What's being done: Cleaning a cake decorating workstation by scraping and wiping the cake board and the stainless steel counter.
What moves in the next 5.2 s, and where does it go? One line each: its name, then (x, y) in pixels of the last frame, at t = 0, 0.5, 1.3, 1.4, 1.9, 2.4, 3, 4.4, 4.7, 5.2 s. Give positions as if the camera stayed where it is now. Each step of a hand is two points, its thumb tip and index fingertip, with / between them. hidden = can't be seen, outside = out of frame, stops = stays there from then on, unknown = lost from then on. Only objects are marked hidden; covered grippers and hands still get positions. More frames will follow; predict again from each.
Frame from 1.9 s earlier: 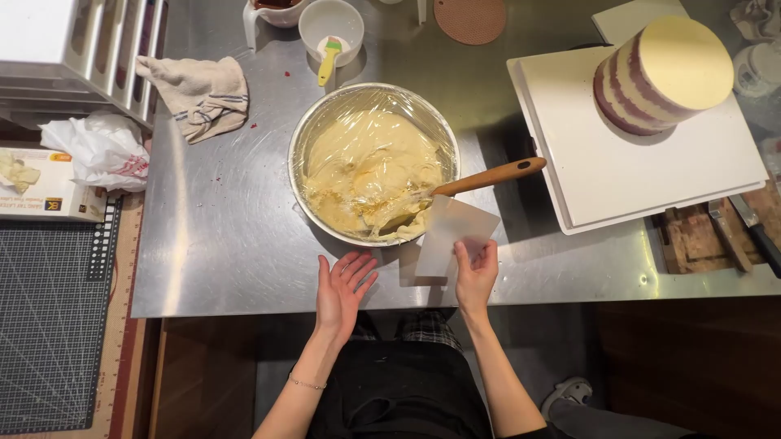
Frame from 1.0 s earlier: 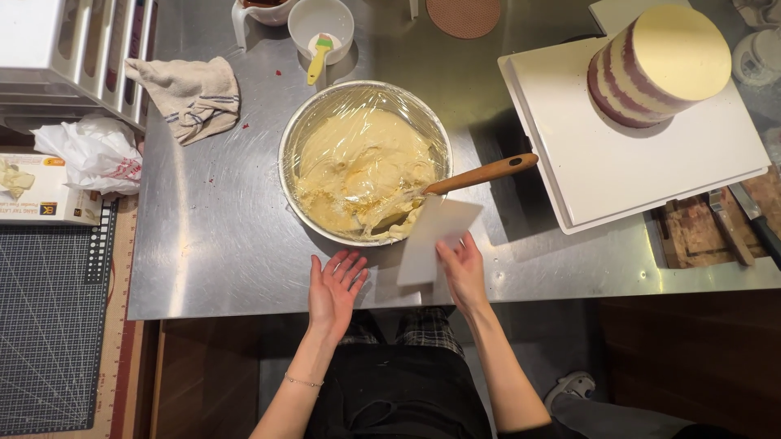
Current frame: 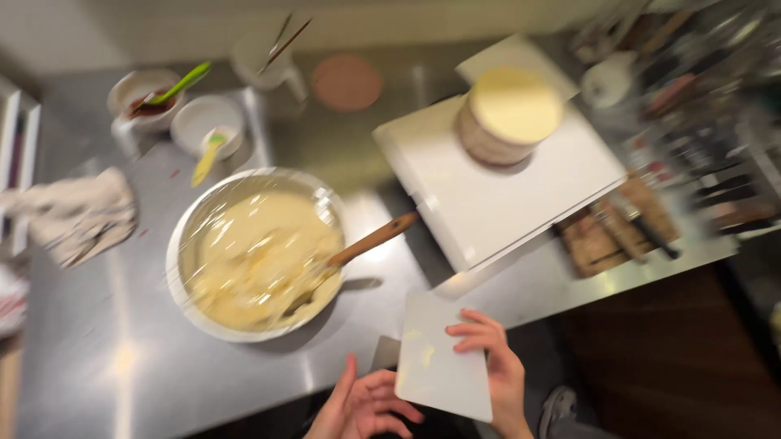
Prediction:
translucent plastic scraper: (444, 356) (599, 192) (607, 73) (581, 77) (495, 112) (492, 108) (498, 90) (523, 64) (528, 63) (616, 62)
white square cake board: (500, 177) (500, 177) (475, 192) (480, 182) (494, 151) (494, 147) (489, 150) (490, 150) (491, 147) (499, 152)
round layered cake: (509, 116) (509, 116) (475, 133) (478, 127) (476, 124) (472, 129) (471, 134) (477, 131) (478, 130) (484, 120)
left hand: (351, 357)/(411, 385) (595, 215)/(591, 213) (467, 274)/(463, 265) (429, 254)/(444, 247) (418, 226)/(441, 221) (419, 227)/(446, 219) (419, 231)/(447, 223) (415, 236)/(444, 229) (412, 235)/(440, 228) (397, 228)/(409, 213)
right hand: (455, 357)/(457, 354) (612, 212)/(609, 202) (634, 72)/(618, 70) (604, 73)/(597, 80) (507, 100)/(508, 103) (505, 95)/(509, 99) (512, 75)/(514, 79) (539, 52)/(536, 56) (543, 52)/(545, 59) (630, 66)/(630, 61)

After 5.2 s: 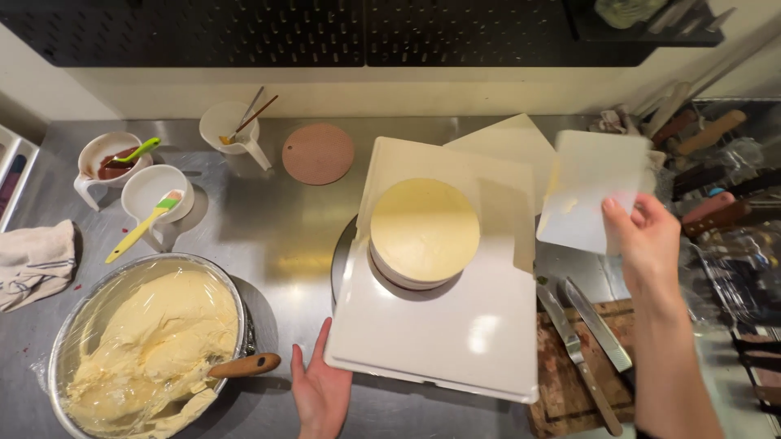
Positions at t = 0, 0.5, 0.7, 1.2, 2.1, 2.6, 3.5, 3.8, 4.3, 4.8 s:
translucent plastic scraper: (593, 193) (544, 248) (534, 254) (608, 353) (653, 361) (299, 389) outside outside outside outside
white square cake board: (439, 271) (426, 298) (422, 296) (432, 285) (439, 305) (446, 300) stops
round layered cake: (423, 233) (436, 238) (431, 237) (423, 237) (452, 251) (461, 243) stops
left hand: (294, 344)/(329, 318) (296, 351)/(335, 329) (297, 354)/(339, 333) (293, 365)/(339, 346) (305, 354)/(329, 332) outside outside outside outside outside
right hand: (607, 203)/(612, 194) (542, 269)/(557, 274) (533, 279)/(547, 284) (601, 387)/(624, 398) (661, 400)/(666, 355) (294, 436)/(299, 408) outside outside outside outside

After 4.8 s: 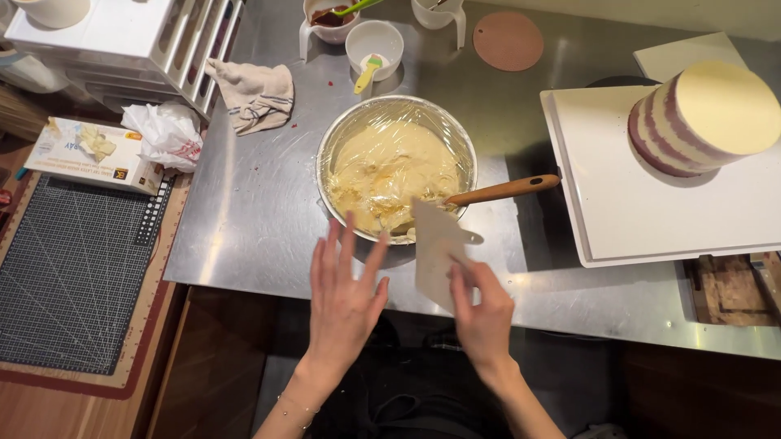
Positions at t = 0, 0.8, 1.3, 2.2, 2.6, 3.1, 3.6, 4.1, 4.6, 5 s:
translucent plastic scraper: (439, 254) (462, 301) (505, 244) (499, 243) stops
clear plastic wrap: (397, 163) (397, 163) (397, 163) (399, 162) (381, 133) (433, 46) outside outside outside outside
left hand: (383, 274)/(385, 233) (378, 271)/(360, 233) (381, 217)/(362, 200) (310, 164)/(292, 166) (357, 89)/(349, 100) outside outside outside outside outside
right hand: (456, 272)/(451, 259) (471, 314)/(470, 304) (505, 254)/(516, 245) (444, 210)/(443, 202) (374, 172)/(393, 155) (445, 53)/(473, 25) outside outside outside outside

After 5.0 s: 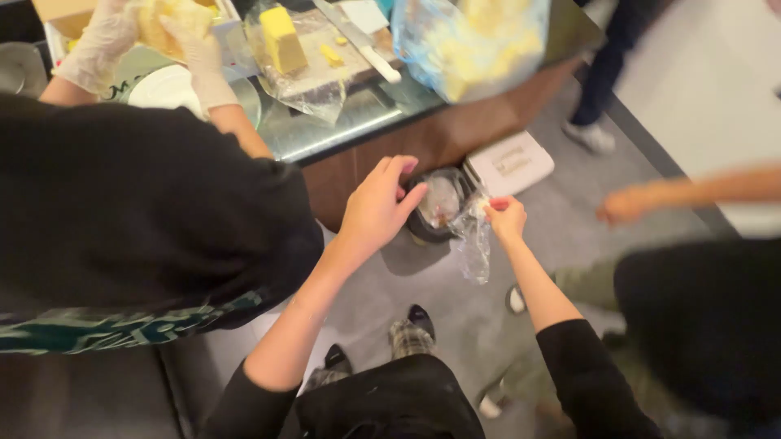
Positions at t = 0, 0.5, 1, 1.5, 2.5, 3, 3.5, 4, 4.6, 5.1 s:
clear plastic wrap: (472, 234) (454, 140) hidden hidden hidden hidden hidden hidden hidden hidden
left hand: (423, 189)/(413, 168) (388, 186)/(369, 174) (58, 417)/(96, 419) outside outside outside unknown
right hand: (482, 208)/(491, 203) (480, 166)/(479, 161) (260, 364)/(232, 386) outside unknown

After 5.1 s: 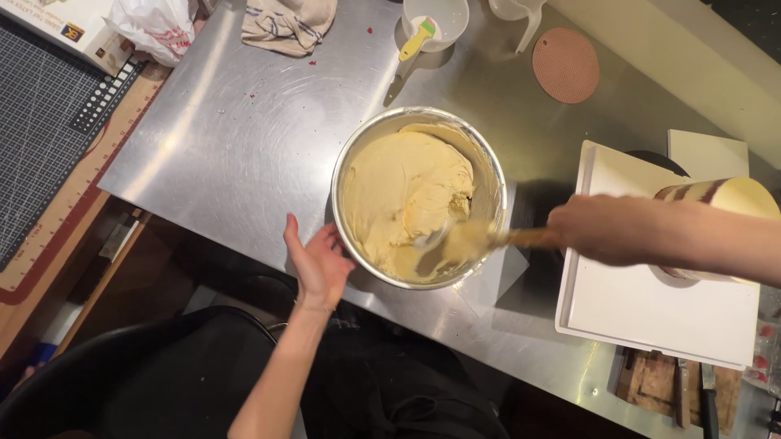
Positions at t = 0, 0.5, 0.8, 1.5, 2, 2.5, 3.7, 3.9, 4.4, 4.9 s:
wooden-handled spatula: (506, 238) (452, 273) (447, 243) (510, 242) (480, 199) (527, 282) (534, 195) (558, 145) (541, 187) (489, 208)
steel bowl of buttercream: (419, 198) (423, 203) (418, 169) (408, 143) stops
left hand: (289, 219)/(343, 223) (310, 246)/(352, 252) (292, 197)/(339, 204) (290, 155)/(338, 159) (286, 154)/(332, 161) (289, 156)/(333, 161) (290, 155)/(332, 161) (290, 153)/(331, 161) (287, 153)/(334, 160) (281, 154)/(330, 168)
right hand: (578, 231)/(576, 247) (472, 286)/(522, 296) (491, 264)/(506, 300) (556, 291)/(580, 277) (491, 255)/(513, 261) (572, 346)/(586, 358) (584, 260)/(598, 261) (614, 175)/(636, 180) (609, 222)/(622, 222) (535, 213)/(562, 225)

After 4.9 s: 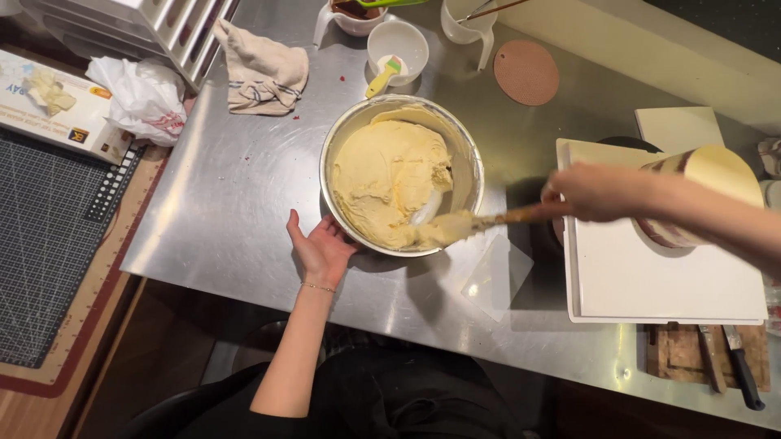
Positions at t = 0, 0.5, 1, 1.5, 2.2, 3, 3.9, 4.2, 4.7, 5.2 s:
wooden-handled spatula: (488, 222) (470, 232) (545, 279) (514, 195) (436, 270) (443, 275) stops
steel bowl of buttercream: (402, 176) (399, 178) (395, 183) (392, 217) (383, 218) (405, 220) stops
black chair: (201, 405) (201, 405) (201, 405) (201, 405) (201, 405) (201, 405) (223, 403) (245, 390) hidden hidden
left hand: (290, 208)/(336, 211) (296, 211)/(338, 206) (299, 216)/(341, 206) (299, 253)/(348, 247) (273, 236)/(322, 242) (387, 305)/(399, 291) (106, 371)/(96, 394) (93, 402)/(114, 437) unknown
right hand: (531, 218)/(558, 223) (515, 272)/(527, 273) (612, 320)/(619, 300) (566, 234)/(590, 238) (454, 321)/(444, 310) (617, 322)/(572, 304) (520, 160)/(455, 145) (489, 124)/(436, 111) (522, 131)/(478, 118) (549, 168)/(514, 156)

